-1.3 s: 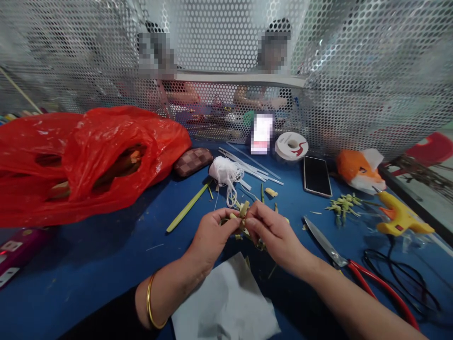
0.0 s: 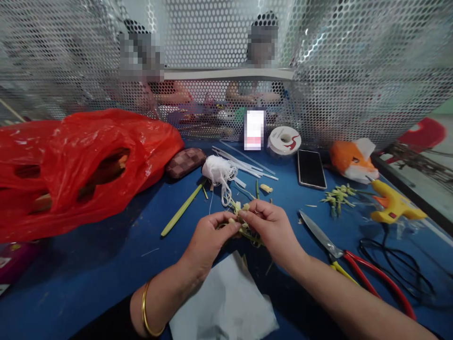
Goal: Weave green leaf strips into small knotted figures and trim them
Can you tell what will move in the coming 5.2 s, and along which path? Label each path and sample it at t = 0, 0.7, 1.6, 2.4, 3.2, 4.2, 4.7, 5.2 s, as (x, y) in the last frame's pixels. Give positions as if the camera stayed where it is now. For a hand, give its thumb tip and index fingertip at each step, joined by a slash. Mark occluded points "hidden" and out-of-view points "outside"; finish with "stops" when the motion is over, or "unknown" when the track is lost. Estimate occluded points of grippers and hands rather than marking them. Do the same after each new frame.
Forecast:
woven green leaf figure with white thread: (241, 221) (237, 221) (235, 222) (239, 223) (243, 231) (240, 224) (235, 221) (234, 223)
left hand: (244, 223)/(243, 224) (239, 220)/(241, 219) (235, 214)/(236, 212) (239, 219)/(238, 218) (245, 228)/(240, 226) (239, 225)/(239, 223) (235, 214)/(231, 218) (232, 217)/(232, 221)
right hand: (239, 212)/(248, 221) (242, 226)/(254, 238) (236, 216)/(245, 227) (241, 216)/(247, 225) (237, 220)/(244, 227) (241, 218)/(246, 225) (243, 209)/(247, 218) (236, 225)/(242, 235)

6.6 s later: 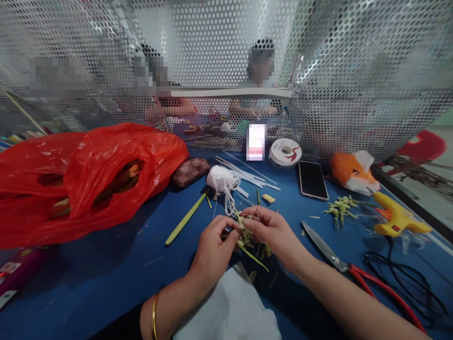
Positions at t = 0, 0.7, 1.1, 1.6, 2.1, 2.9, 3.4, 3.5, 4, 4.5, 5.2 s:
woven green leaf figure with white thread: (241, 234) (244, 234) (247, 239) (239, 231) (241, 229) (244, 236) (246, 239) (246, 240) (245, 250) (244, 248) (244, 246)
left hand: (240, 229)/(242, 233) (243, 237)/(243, 238) (247, 242)/(248, 242) (238, 219)/(233, 224) (241, 230)/(238, 232) (244, 239)/(245, 243) (249, 240)/(245, 243) (249, 242)/(247, 243) (244, 238)/(250, 244) (248, 234)/(244, 245) (245, 240)/(246, 245)
right hand: (241, 219)/(241, 218) (246, 215)/(252, 225) (244, 215)/(252, 226) (248, 214)/(247, 214) (244, 221)/(249, 232) (242, 219)/(250, 231) (242, 221)/(248, 231) (241, 222)/(247, 232) (238, 228)/(242, 236) (246, 242)/(249, 242) (251, 255)/(257, 256)

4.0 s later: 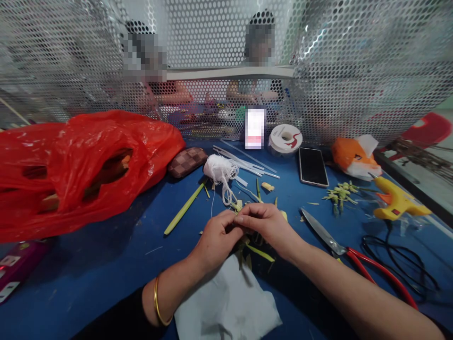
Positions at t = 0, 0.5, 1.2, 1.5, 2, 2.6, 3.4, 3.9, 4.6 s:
woven green leaf figure with white thread: (243, 238) (242, 236) (242, 234) (245, 231) (243, 233) (242, 230) (240, 228) stops
left hand: (242, 227)/(248, 232) (245, 223)/(242, 233) (243, 229)/(244, 234) (244, 229)/(246, 234) (242, 228)/(244, 233) (237, 221)/(241, 225) (233, 219)/(238, 223) (233, 219)/(238, 223) (232, 215)/(234, 219)
right hand: (235, 217)/(239, 225) (243, 231)/(247, 231) (249, 243)/(255, 244) (250, 208)/(249, 204) (244, 222)/(239, 216) (243, 226)/(243, 226) (244, 215)/(246, 219) (241, 218)/(244, 221) (247, 207)/(248, 215)

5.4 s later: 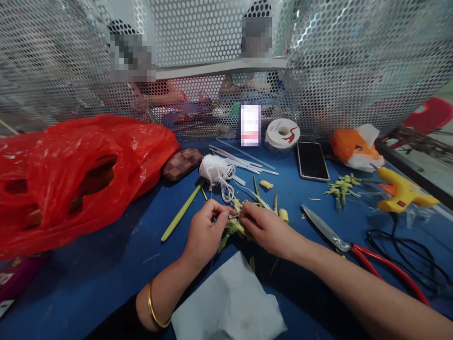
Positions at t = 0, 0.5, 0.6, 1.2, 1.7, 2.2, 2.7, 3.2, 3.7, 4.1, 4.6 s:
woven green leaf figure with white thread: (234, 227) (235, 232) (235, 232) (234, 233) (233, 233) (230, 236) (234, 234) (237, 230) (238, 230) (235, 234) (236, 237)
left hand: (228, 213)/(230, 216) (235, 218)/(235, 217) (234, 219)/(239, 217) (230, 218)/(232, 226) (231, 213)/(230, 220) (231, 211)/(230, 221) (226, 227)/(233, 224) (235, 220)/(236, 224) (233, 216)/(234, 222) (235, 219)/(234, 226) (237, 227)/(241, 228)
right hand: (243, 219)/(248, 225) (244, 222)/(246, 228) (244, 223)/(245, 228) (249, 226)/(245, 231) (242, 224)/(240, 227) (237, 231)/(236, 236) (238, 219)/(241, 226) (238, 214)/(242, 218) (244, 216)/(240, 215) (248, 220)/(248, 231) (241, 214)/(245, 225)

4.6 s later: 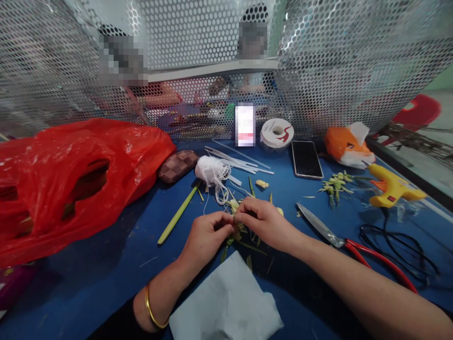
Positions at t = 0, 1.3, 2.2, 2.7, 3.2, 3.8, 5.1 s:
woven green leaf figure with white thread: (232, 237) (235, 227) (233, 240) (232, 242) (233, 240) stops
right hand: (237, 215)/(241, 225) (240, 237)/(250, 247) (239, 225)/(232, 228) (237, 229)/(239, 232) (236, 226)/(239, 231) (235, 228)/(241, 233) (238, 226)/(232, 229)

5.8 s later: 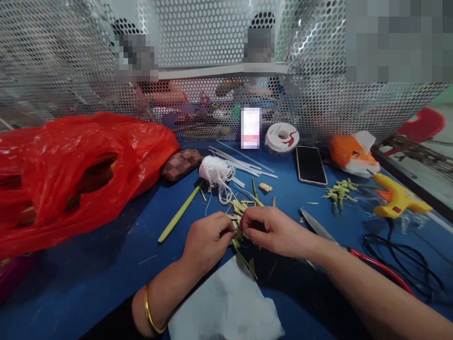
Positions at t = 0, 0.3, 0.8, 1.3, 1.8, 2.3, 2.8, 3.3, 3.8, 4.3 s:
woven green leaf figure with white thread: (236, 239) (236, 240) (236, 241) (235, 241) (231, 240) (232, 237) (229, 242) (230, 245) (233, 239) (239, 228)
left hand: (227, 233)/(231, 239) (228, 232)/(231, 239) (229, 233)/(231, 239) (227, 232)/(232, 237) (229, 226)/(233, 232) (223, 218)/(223, 226) (235, 219)/(227, 226) (237, 224)/(228, 231) (236, 225)/(231, 231) (222, 212)/(220, 200)
right hand: (250, 233)/(249, 238) (245, 232)/(251, 234) (269, 218)/(273, 226) (247, 228)/(246, 235) (252, 242)/(253, 248) (258, 241)/(259, 251) (251, 238)/(254, 246) (234, 229)/(244, 237) (238, 232)/(244, 238) (241, 209)/(252, 227)

